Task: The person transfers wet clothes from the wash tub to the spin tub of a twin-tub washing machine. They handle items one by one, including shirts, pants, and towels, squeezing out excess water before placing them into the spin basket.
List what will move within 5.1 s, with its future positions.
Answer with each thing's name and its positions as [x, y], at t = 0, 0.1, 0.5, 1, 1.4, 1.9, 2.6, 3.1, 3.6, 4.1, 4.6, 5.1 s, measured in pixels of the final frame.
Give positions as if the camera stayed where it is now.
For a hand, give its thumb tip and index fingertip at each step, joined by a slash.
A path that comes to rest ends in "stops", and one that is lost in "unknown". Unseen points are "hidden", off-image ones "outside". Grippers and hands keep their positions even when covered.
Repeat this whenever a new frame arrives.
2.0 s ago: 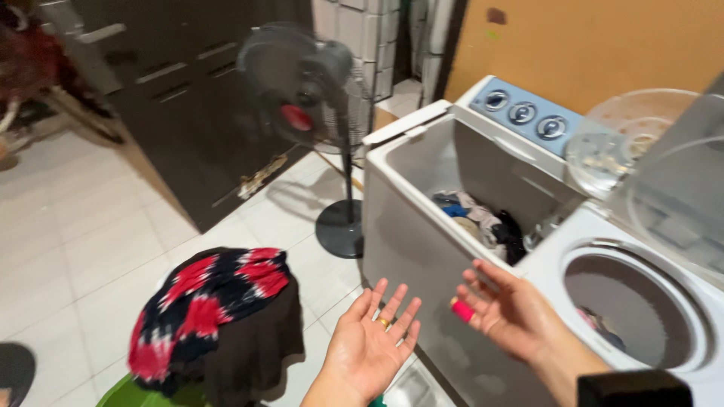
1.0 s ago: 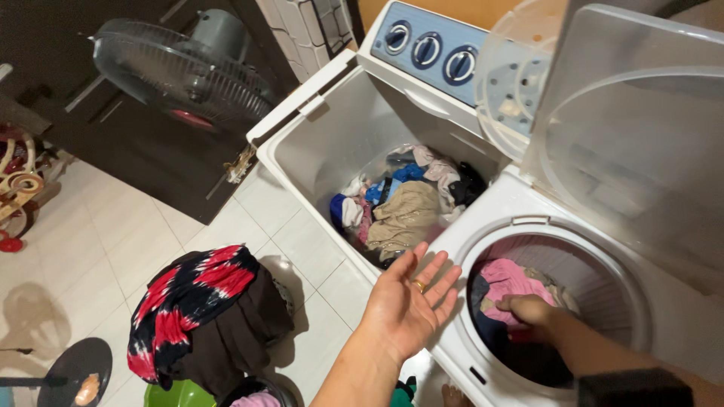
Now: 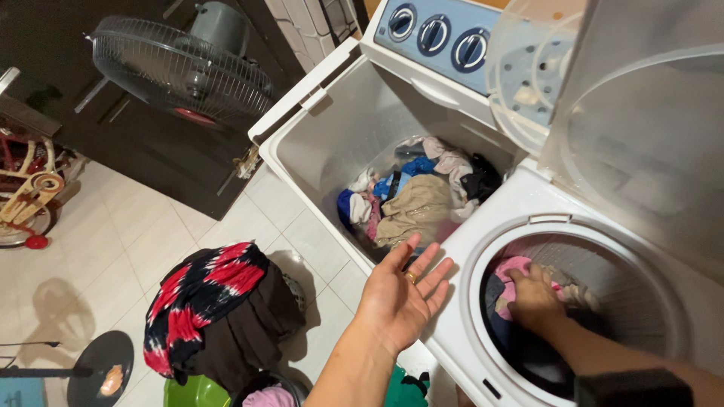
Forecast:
bright pink garment: [511, 278] [513, 280] [508, 296] [514, 256] [438, 190] [216, 289] [217, 381] [235, 393] outside stops
gray and navy clothes bundle: [527, 350] [527, 350] [527, 350] [527, 350] [527, 350] [527, 350] [527, 350] [527, 350] [527, 350] [527, 350] [527, 350] [544, 362]
left hand: [404, 244]/[417, 235] [404, 244]/[418, 236] [405, 248]/[418, 240] [446, 255]/[440, 229] [314, 239]/[321, 215] outside outside outside outside [148, 339]/[184, 310] [429, 261]/[447, 244] [419, 269]/[432, 254]
right hand: [504, 283]/[520, 274] [504, 288]/[519, 273] [505, 313]/[504, 305] [543, 265]/[519, 246] [467, 157]/[453, 132] outside/[24, 338] outside outside outside [217, 329]/[221, 311] [560, 323]/[558, 304] [575, 402]/[562, 352]

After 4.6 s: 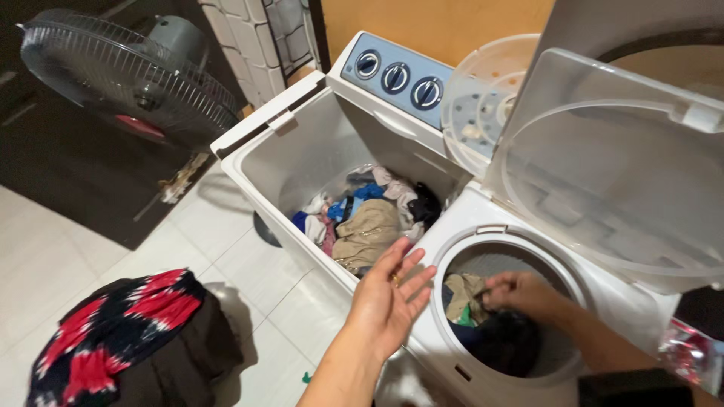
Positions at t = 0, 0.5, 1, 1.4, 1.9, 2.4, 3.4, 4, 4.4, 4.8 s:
gray and navy clothes bundle: [498, 341] [475, 339] [483, 322] [533, 265] [448, 84] [221, 30] [125, 307] [113, 310] [153, 324] [143, 338]
left hand: [395, 250]/[405, 238] [384, 261]/[391, 250] [394, 259]/[401, 248] [467, 288]/[427, 239] [428, 341]/[356, 194] [89, 278]/[26, 253] outside outside outside outside
right hand: [486, 301]/[483, 288] [500, 366]/[487, 329] [511, 344]/[506, 312] [585, 280]/[562, 245] outside/[500, 6] outside [20, 396]/[28, 335] outside [10, 337]/[53, 279] [43, 334]/[68, 336]

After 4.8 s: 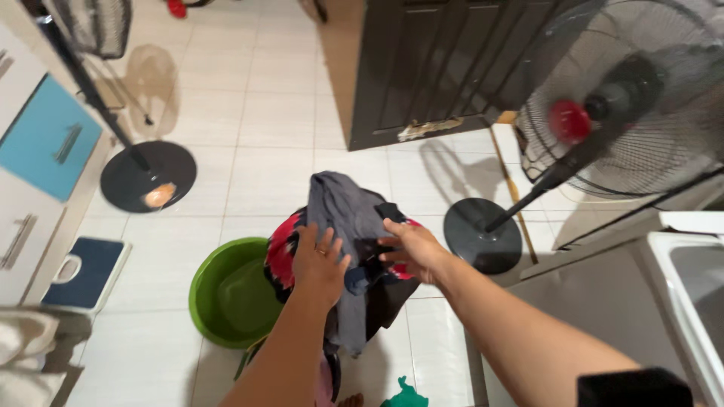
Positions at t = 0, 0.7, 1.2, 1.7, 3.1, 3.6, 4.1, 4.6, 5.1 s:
gray and navy clothes bundle: [348, 240] [331, 225] stops
left hand: [298, 231]/[314, 225] [704, 286]/[693, 275] outside outside outside outside outside outside unknown
right hand: [389, 225]/[387, 234] outside outside outside outside outside unknown

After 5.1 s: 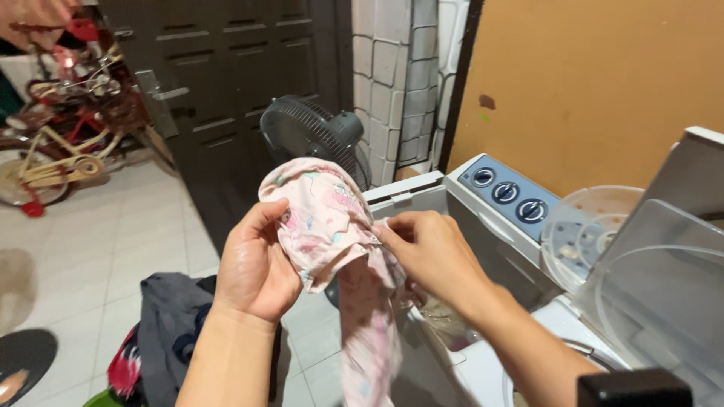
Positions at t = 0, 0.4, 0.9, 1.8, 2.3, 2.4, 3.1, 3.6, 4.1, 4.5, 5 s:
pale pink floral garment: [339, 249] [302, 273] [235, 293] [185, 302] [167, 290] [175, 302] [221, 296] [224, 279] [202, 285] [156, 320] [164, 306]
left hand: [280, 199]/[311, 180] [253, 209]/[293, 208] [229, 294]/[225, 262] [124, 272]/[150, 274] [110, 212]/[139, 211] [129, 259]/[144, 224] [161, 269]/[200, 272] [131, 245]/[167, 243] [135, 252]/[165, 241] [140, 250]/[166, 251] [112, 259]/[158, 248]
right hand: [381, 237]/[387, 232] [320, 286]/[327, 256] [219, 248]/[217, 258] [259, 171]/[263, 171] [220, 285]/[238, 263] [254, 252]/[257, 252] [304, 206]/[295, 214] [300, 215]/[300, 232] [274, 205]/[279, 190] [173, 287]/[185, 289] [174, 320]/[191, 258]

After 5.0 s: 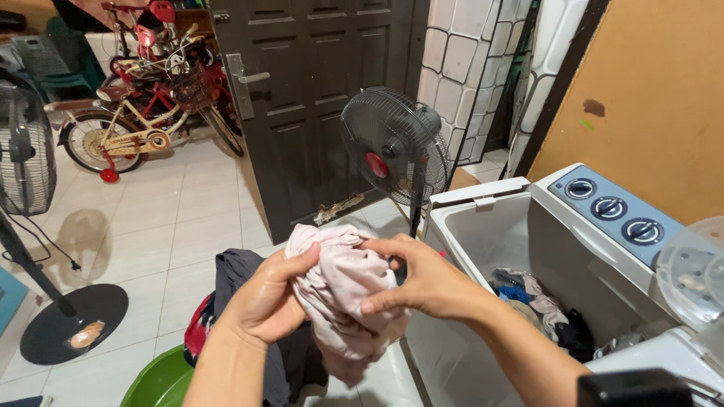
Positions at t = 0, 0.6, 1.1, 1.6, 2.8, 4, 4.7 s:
pale pink floral garment: [345, 294] [367, 286] [377, 243] [392, 283] [334, 309] [422, 286] [372, 288]
left hand: [318, 245]/[347, 237] [342, 259]/[341, 238] [311, 271]/[319, 257] [337, 310]/[344, 296] [331, 291]/[321, 262] [401, 265]/[393, 266] [333, 213]/[334, 214]
right hand: [366, 311]/[362, 247] [429, 159]/[422, 158] [471, 76]/[452, 86] [503, 115]/[488, 126] [383, 225]/[381, 235] [427, 156]/[425, 164] [403, 200]/[411, 197]

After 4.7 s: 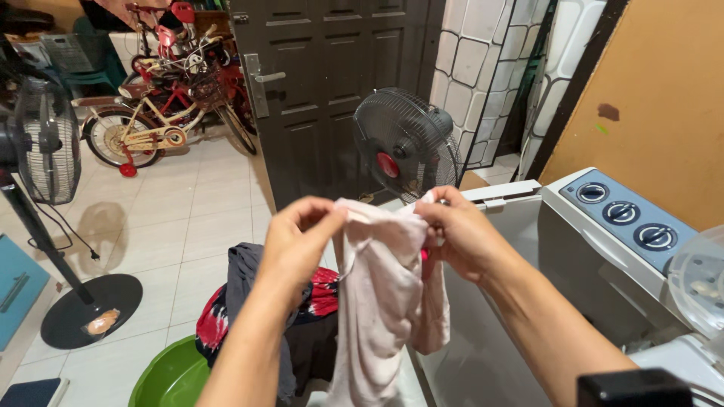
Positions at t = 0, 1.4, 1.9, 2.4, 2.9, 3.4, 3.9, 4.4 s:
pale pink floral garment: [382, 288] [242, 336] [258, 324] [269, 325] [300, 283] [268, 289] stops
left hand: [344, 214]/[345, 215] [27, 302]/[20, 305] [75, 323]/[76, 324] [215, 265]/[208, 256] [201, 277]/[198, 274] [213, 269]/[227, 259] [297, 231]/[314, 223] [531, 286]/[538, 284]
right hand: [414, 203]/[421, 200] [306, 281]/[301, 274] [297, 243]/[300, 249] [253, 250]/[257, 254] [327, 223]/[333, 232] [310, 236]/[279, 243] [405, 216]/[371, 212] [703, 323]/[672, 322]

